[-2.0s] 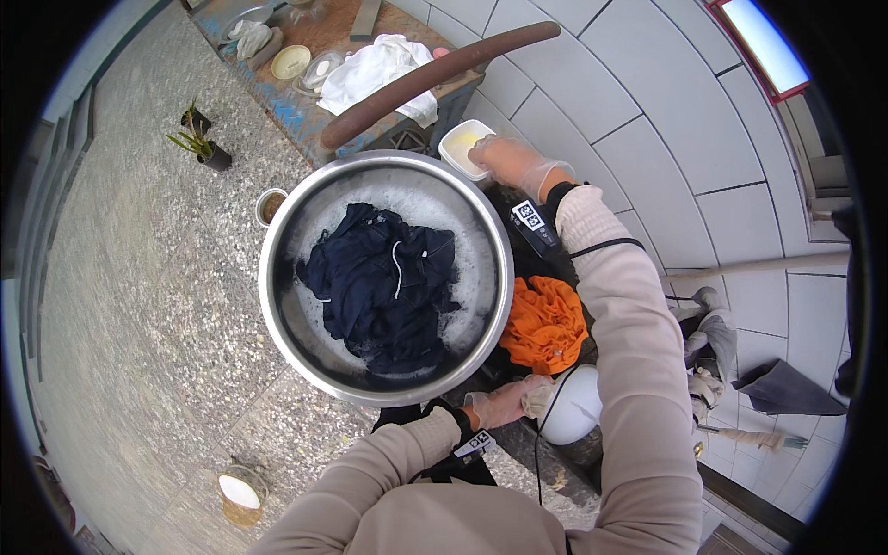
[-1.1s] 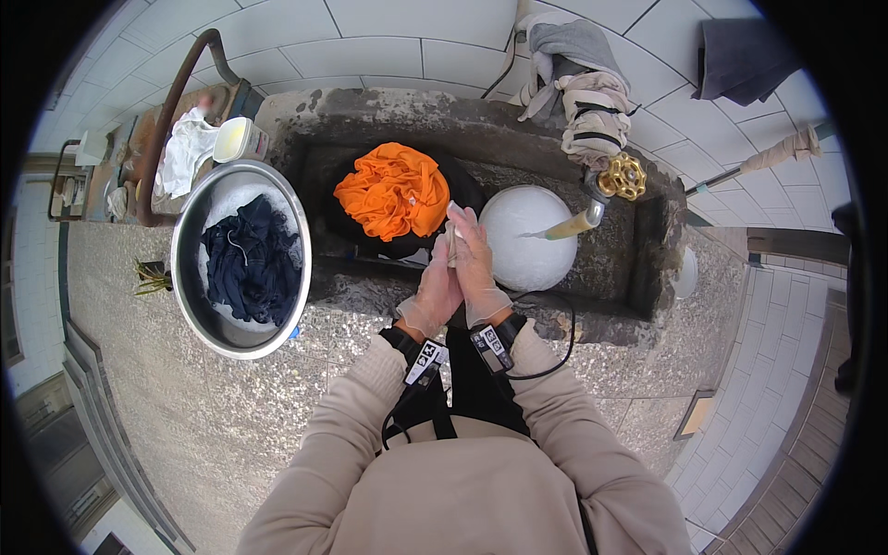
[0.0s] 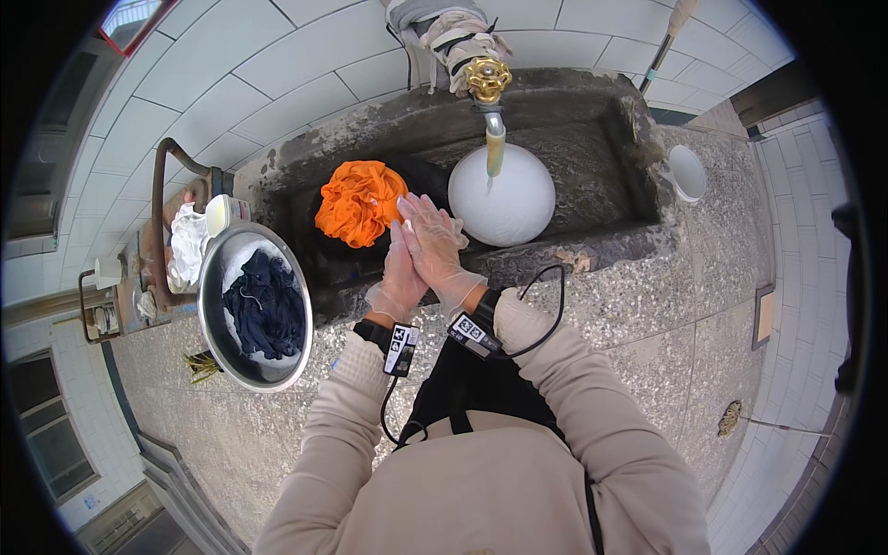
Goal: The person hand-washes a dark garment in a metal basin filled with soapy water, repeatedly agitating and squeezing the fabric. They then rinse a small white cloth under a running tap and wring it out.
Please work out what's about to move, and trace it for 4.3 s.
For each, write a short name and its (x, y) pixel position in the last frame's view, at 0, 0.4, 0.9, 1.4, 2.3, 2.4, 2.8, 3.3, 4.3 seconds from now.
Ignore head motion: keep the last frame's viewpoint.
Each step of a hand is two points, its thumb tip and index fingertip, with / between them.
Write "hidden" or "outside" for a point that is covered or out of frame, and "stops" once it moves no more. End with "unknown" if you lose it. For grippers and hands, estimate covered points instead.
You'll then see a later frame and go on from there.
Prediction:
small white cloth: (409, 229) (450, 238) (405, 227) (419, 202) (408, 209) (408, 209) (403, 218) (399, 216) (373, 228)
left hand: (398, 221)/(431, 209) (387, 210)/(420, 203) (385, 215)/(407, 204) (410, 208)/(422, 207) (413, 217)/(407, 200) (411, 216)/(409, 200) (388, 210)/(406, 200) (378, 208)/(394, 200) (350, 221)/(372, 202)
right hand: (406, 223)/(404, 197) (400, 218)/(397, 199) (428, 202)/(419, 215) (411, 214)/(431, 198) (415, 230)/(412, 210) (416, 229)/(412, 219) (412, 196)/(409, 194) (420, 189)/(413, 194) (404, 187)/(391, 196)

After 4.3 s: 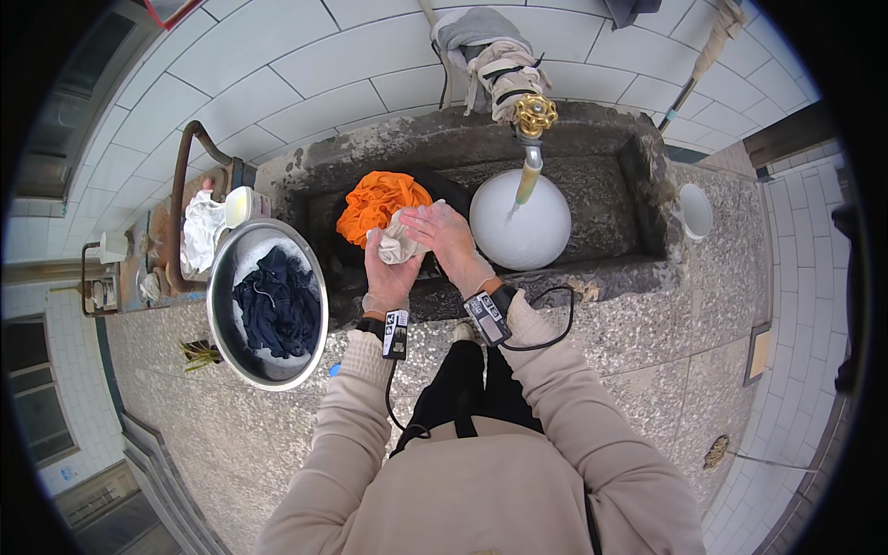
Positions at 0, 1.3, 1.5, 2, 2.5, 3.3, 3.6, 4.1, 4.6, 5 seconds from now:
small white cloth: (398, 240) (404, 242) (411, 240) (398, 240) (403, 240) (395, 236) (409, 242) (418, 248) (427, 267) (436, 250)
left hand: (376, 230)/(399, 215) (390, 230)/(410, 218) (390, 228)/(413, 219) (380, 229)/(402, 215) (388, 232)/(408, 217) (390, 225)/(412, 220) (393, 217)/(412, 213) (400, 228)/(416, 223) (408, 217)/(427, 219) (414, 214)/(430, 215)
right hand: (433, 204)/(419, 211) (428, 213)/(424, 201) (416, 223)/(416, 202) (419, 238)/(414, 207) (414, 219)/(414, 202) (392, 225)/(397, 214) (429, 196)/(402, 208) (422, 222)/(416, 216) (420, 215)/(413, 218) (443, 224)/(437, 228)

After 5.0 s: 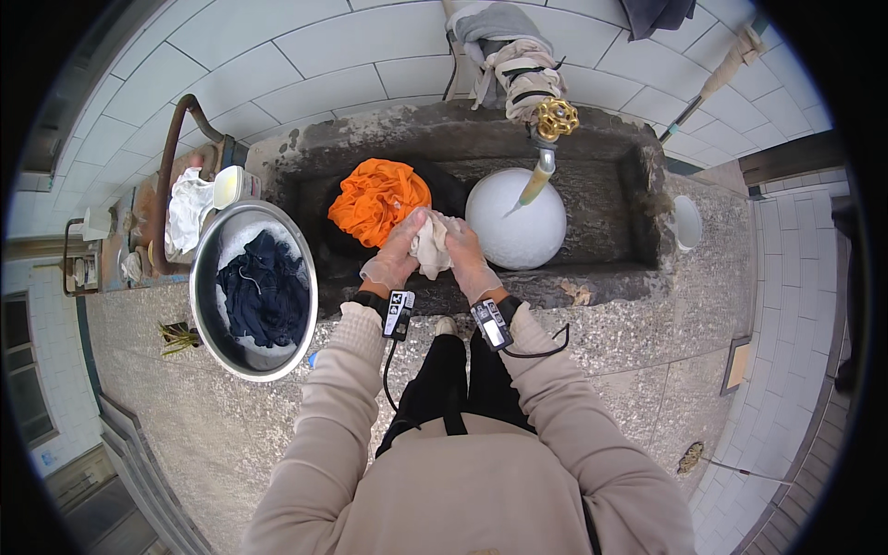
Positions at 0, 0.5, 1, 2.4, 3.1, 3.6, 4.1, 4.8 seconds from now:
small white cloth: (431, 244) (461, 250) (556, 245) (595, 209) (599, 208) (591, 209) (592, 194) (603, 209)
left hand: (412, 206)/(427, 208) (448, 230)/(449, 228) (550, 221)/(560, 229) (594, 197)/(593, 195) (591, 188)/(594, 187) (580, 191)/(584, 192) (602, 197)/(608, 199) (608, 197)/(607, 194)
right hand: (440, 218)/(434, 221) (491, 227)/(495, 224) (557, 213)/(560, 223) (598, 208)/(607, 207) (614, 177)/(606, 182) (608, 197)/(609, 191) (603, 189)/(600, 198) (627, 185)/(609, 189)

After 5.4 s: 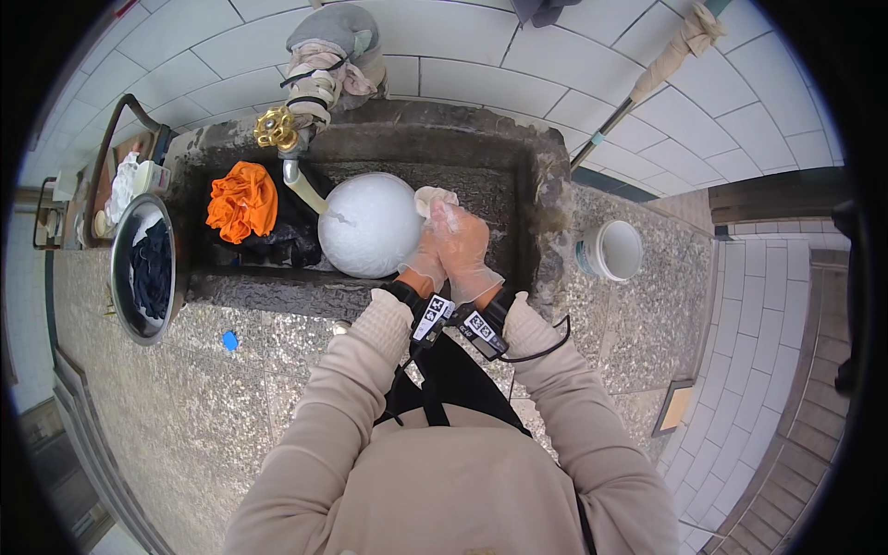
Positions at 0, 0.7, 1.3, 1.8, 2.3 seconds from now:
small white cloth: (436, 204) (453, 215) (428, 200) (438, 200) (443, 205)
right hand: (444, 197)/(446, 207) (488, 181)/(463, 187) (435, 207)/(450, 219) (451, 187)/(458, 206) (449, 201)/(456, 215)

